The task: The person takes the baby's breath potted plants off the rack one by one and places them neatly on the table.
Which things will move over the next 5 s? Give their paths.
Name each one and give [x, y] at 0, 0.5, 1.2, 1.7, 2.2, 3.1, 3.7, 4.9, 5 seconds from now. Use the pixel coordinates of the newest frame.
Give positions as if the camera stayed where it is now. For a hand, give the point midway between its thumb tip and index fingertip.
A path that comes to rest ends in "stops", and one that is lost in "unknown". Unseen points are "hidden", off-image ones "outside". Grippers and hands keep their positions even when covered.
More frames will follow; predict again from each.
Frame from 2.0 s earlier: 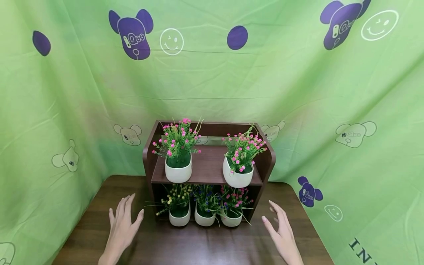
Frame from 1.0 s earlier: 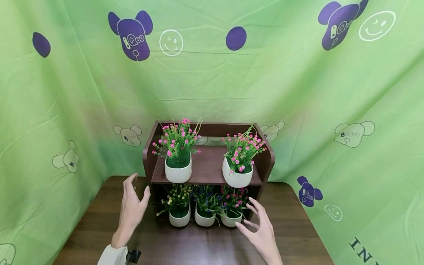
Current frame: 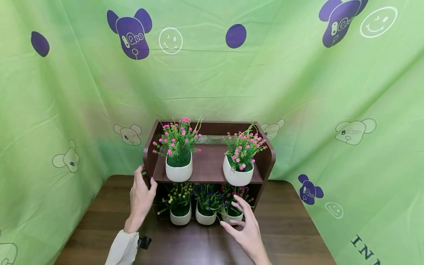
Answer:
right hand: [239, 209] [229, 206] [222, 203] [217, 201] [209, 197] [202, 178] [195, 169] [191, 165] [191, 165]

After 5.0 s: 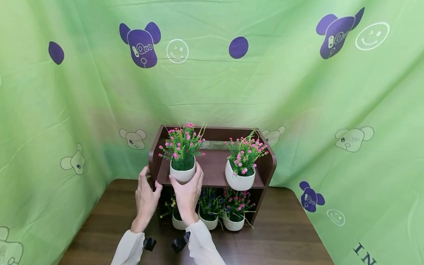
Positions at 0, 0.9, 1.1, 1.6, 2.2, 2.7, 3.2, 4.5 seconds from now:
pink baby's breath in white pot: [183, 158] [189, 163] [194, 166] [201, 176] [217, 191] [230, 204] [244, 215] [281, 231]
right hand: [194, 168] [201, 173] [206, 177] [213, 188] [230, 205] [244, 219] [258, 231] [294, 251]

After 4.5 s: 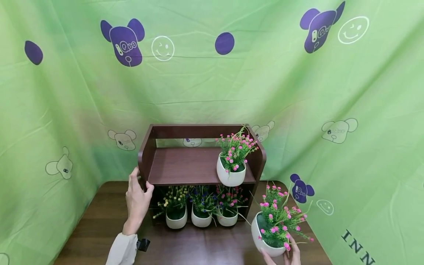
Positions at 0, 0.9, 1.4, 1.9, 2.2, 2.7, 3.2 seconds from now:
pink baby's breath in white pot: [274, 225] [287, 230] [292, 233] [297, 236] stops
right hand: [287, 243] [300, 246] [306, 246] [312, 250] stops

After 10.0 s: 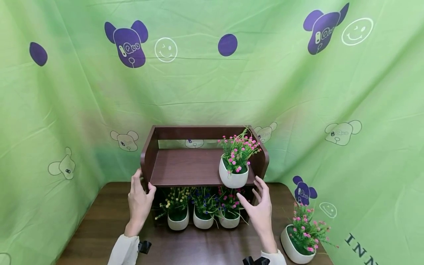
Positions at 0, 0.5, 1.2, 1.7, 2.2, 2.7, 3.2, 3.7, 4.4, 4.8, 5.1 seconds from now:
pink baby's breath in white pot: [236, 163] [236, 163] [236, 163] [235, 163] [236, 163] [236, 163] [240, 166] [247, 173] [262, 191] [268, 199] [272, 206]
right hand: [259, 186] [255, 181] [251, 175] [250, 173] [249, 172] [249, 172] [254, 176] [261, 184] [275, 203] [282, 212] [286, 220]

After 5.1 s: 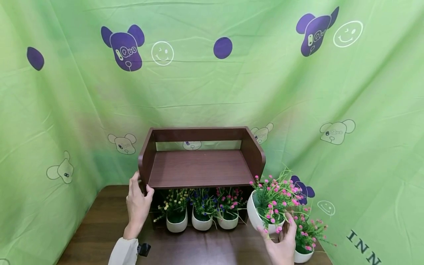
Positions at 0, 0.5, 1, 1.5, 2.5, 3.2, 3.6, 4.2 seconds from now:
pink baby's breath in white pot: [270, 206] [273, 214] [274, 219] [273, 224] [269, 234] [265, 235] stops
right hand: [284, 219] [287, 227] [289, 233] [287, 238] [283, 245] [279, 247] stops

